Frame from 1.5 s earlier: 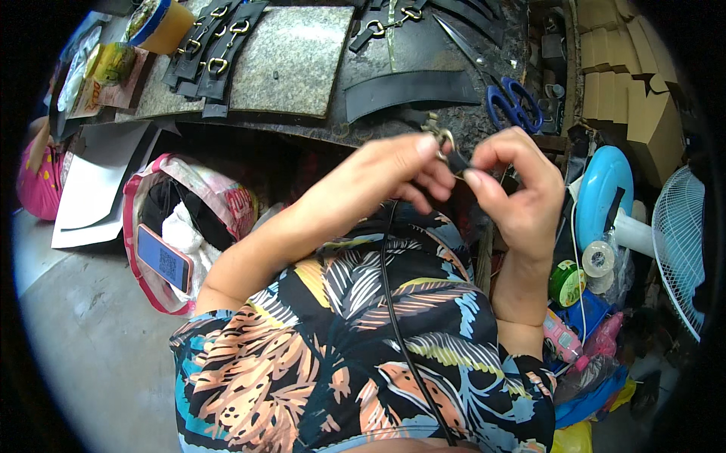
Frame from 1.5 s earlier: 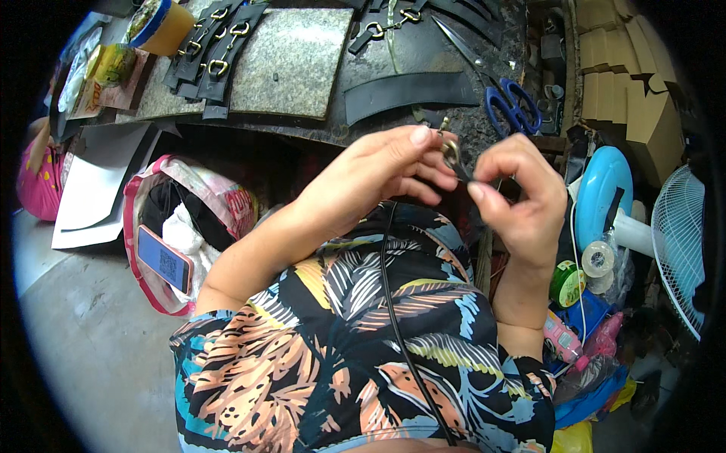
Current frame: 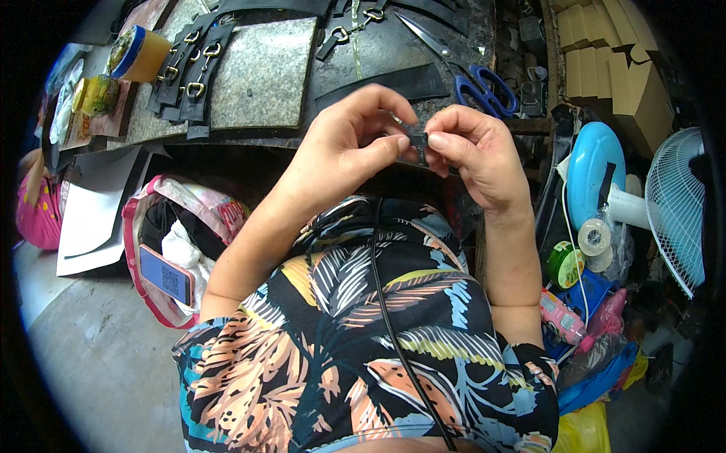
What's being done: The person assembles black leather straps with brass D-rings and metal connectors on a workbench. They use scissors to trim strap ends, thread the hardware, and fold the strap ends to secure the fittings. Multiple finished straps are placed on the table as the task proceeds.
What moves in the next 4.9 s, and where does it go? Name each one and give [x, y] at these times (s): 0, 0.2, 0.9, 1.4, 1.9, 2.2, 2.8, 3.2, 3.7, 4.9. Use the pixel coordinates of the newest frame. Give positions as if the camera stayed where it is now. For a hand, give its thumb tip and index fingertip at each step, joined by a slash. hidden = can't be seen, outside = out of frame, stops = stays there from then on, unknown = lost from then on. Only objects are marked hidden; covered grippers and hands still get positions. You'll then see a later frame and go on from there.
narrow black strap with brass horsebit rings: [416, 138] [413, 137] [391, 114] [377, 84] [397, 89] [404, 95] [449, 106] [427, 121] [411, 105] [431, 95]
blue-handled scissors: [461, 70] [461, 70] [452, 62] [484, 111] [468, 179] [469, 181] [485, 192] [489, 176] [499, 85] [515, 65]
left hand: [408, 140]/[408, 136] [402, 140]/[401, 142] [387, 106]/[388, 111] [377, 80]/[376, 74] [392, 87]/[392, 79] [404, 89]/[403, 83] [445, 102]/[442, 96] [443, 90]/[442, 89] [397, 69]/[401, 70] [423, 106]/[423, 98]
right hand: [428, 132]/[421, 133] [423, 130]/[415, 129] [456, 108]/[460, 90] [482, 152]/[488, 128] [461, 221]/[466, 199] [458, 223]/[467, 203] [467, 232]/[486, 213] [474, 204]/[482, 203] [431, 134]/[463, 105] [455, 105]/[480, 79]

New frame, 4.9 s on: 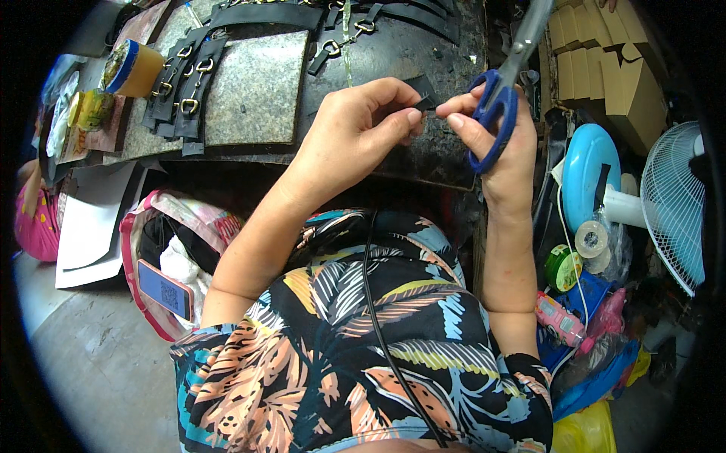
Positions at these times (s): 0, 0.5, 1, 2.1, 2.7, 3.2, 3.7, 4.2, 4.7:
narrow black strap with brass horsebit rings: [424, 106] [427, 111] [420, 123] [419, 123] [402, 88] [433, 96] [445, 100] [359, 93] [384, 133]
blue-handled scissors: [507, 74] [495, 52] [480, 62] [474, 65] [464, 173] [466, 184] [472, 191] [484, 77] [461, 50]
left hand: [416, 119]/[416, 110] [423, 115]/[427, 111] [398, 120]/[397, 130] [413, 124]/[408, 124] [400, 83]/[404, 91] [421, 96]/[418, 103] [436, 99]/[433, 98] [351, 102]/[351, 71] [374, 154]/[376, 110]
right hand: [448, 117]/[473, 89] [441, 105]/[460, 76] [430, 127]/[439, 89] [422, 126]/[438, 93] [444, 219]/[462, 193] [452, 224]/[476, 207] [460, 226]/[478, 211] [477, 104]/[498, 106] [401, 134]/[411, 133]

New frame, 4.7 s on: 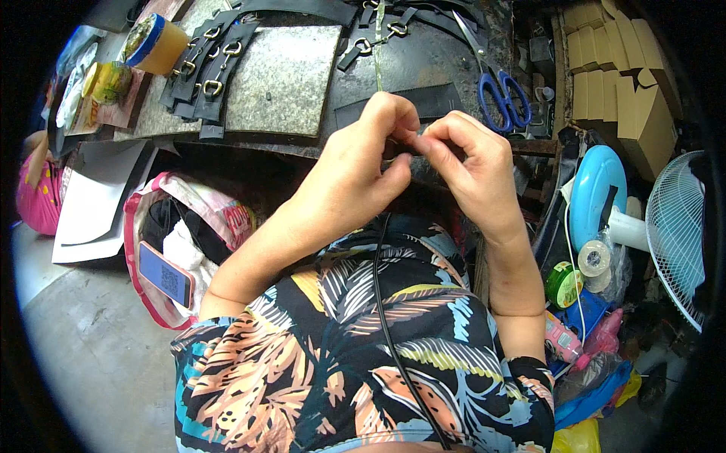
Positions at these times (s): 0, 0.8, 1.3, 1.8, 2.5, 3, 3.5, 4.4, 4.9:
narrow black strap with brass horsebit rings: [415, 136] [399, 120] [417, 100] [405, 106] stops
wide black leather strip: [299, 7] [299, 7] [299, 7] [310, 10] [397, 92] [413, 63] [420, 65] [425, 61] [423, 60]
left hand: [398, 156]/[406, 113] [406, 144]/[400, 111] [393, 128]/[403, 110] [298, 19]/outside [386, 84]/[405, 68] [355, 57]/[372, 30] [361, 59]/[372, 45] [355, 51]/[372, 39] [358, 52]/[372, 38]
right hand: [427, 139]/[436, 139] [437, 121]/[434, 110] [472, 98]/[475, 74] [493, 73]/[488, 44] [439, 60]/[430, 36] [464, 66]/[462, 40] [477, 56]/[475, 48] [484, 60]/[477, 63] [541, 85]/[543, 72]

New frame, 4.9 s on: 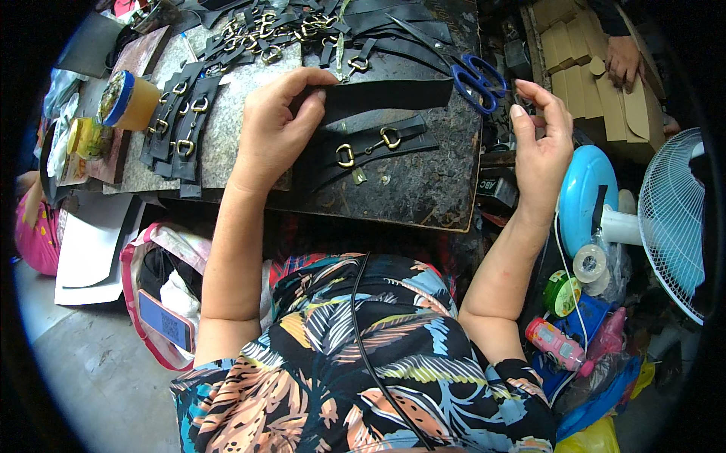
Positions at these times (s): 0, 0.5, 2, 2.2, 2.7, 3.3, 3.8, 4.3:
narrow black strap with brass horsebit rings: [368, 148] [368, 148] [370, 151] [372, 148] [371, 150] [344, 172] [355, 161] [367, 153]
left hand: [319, 95]/[330, 79] [321, 94]/[336, 65] [325, 167]/[318, 157] [183, 180]/[281, 182] [334, 174]/[327, 159] [336, 176]/[335, 167] [347, 158]/[353, 151] [338, 144]/[347, 140]
right hand: [510, 100]/[512, 85] [447, 100]/[462, 69] [424, 147]/[432, 130] [427, 141]/[435, 123] [430, 140]/[434, 123] [355, 167]/[360, 156] [362, 160]/[369, 151] [396, 159]/[395, 133]

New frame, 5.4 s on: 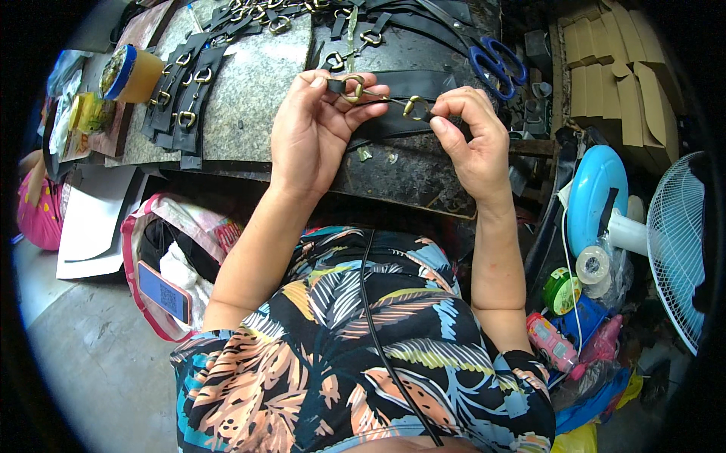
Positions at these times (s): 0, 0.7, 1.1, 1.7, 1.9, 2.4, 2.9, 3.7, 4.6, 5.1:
narrow black strap with brass horsebit rings: [383, 99] [417, 108] [380, 112] [379, 115] [378, 115] [379, 115] [383, 116] [341, 132] [365, 126] [350, 126]
left hand: [313, 74]/[335, 72] [350, 98]/[352, 95] [316, 122]/[301, 124] [328, 129]/[310, 130] [327, 129]/[309, 130] [326, 130]/[311, 128] [320, 131]/[311, 128] [318, 133]/[312, 130] [325, 147]/[310, 114] [333, 141]/[326, 114]
right hand: [429, 119]/[436, 114] [455, 100]/[457, 109] [425, 106]/[449, 108] [421, 107]/[445, 108] [427, 103]/[445, 104] [435, 100]/[447, 102] [441, 99]/[451, 97] [350, 139]/[359, 122] [366, 130]/[360, 113] [365, 126]/[367, 115]

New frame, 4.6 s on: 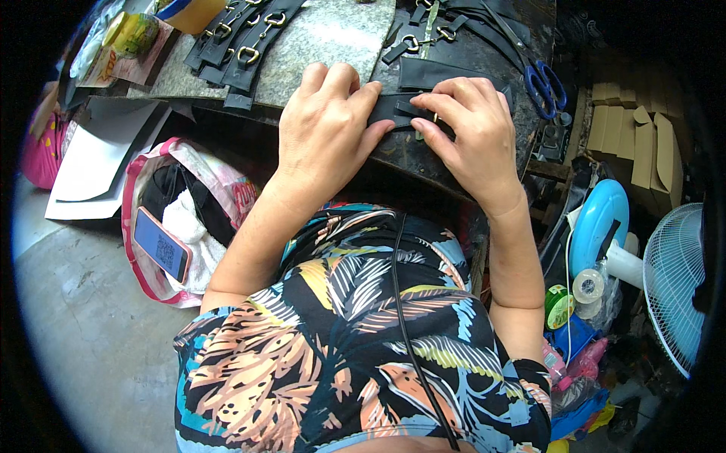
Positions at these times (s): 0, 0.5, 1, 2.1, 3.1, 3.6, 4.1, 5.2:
narrow black strap with brass horsebit rings: [425, 114] [412, 111] [422, 111] [441, 109] [441, 120] [443, 132] [447, 116] [454, 128]
left hand: [379, 125]/[375, 90] [392, 121]/[396, 93] [406, 112]/[403, 103] [426, 109]/[419, 105] [419, 99]/[429, 105] [432, 112]/[432, 111] [428, 114]/[435, 106] [421, 127]/[422, 121]
right hand: [425, 119]/[424, 101] [423, 115]/[429, 105] [427, 114]/[433, 108] [449, 106]/[441, 102] [467, 100]/[459, 87] [441, 126]/[449, 120] [447, 125]/[457, 118] [445, 143]/[452, 119]

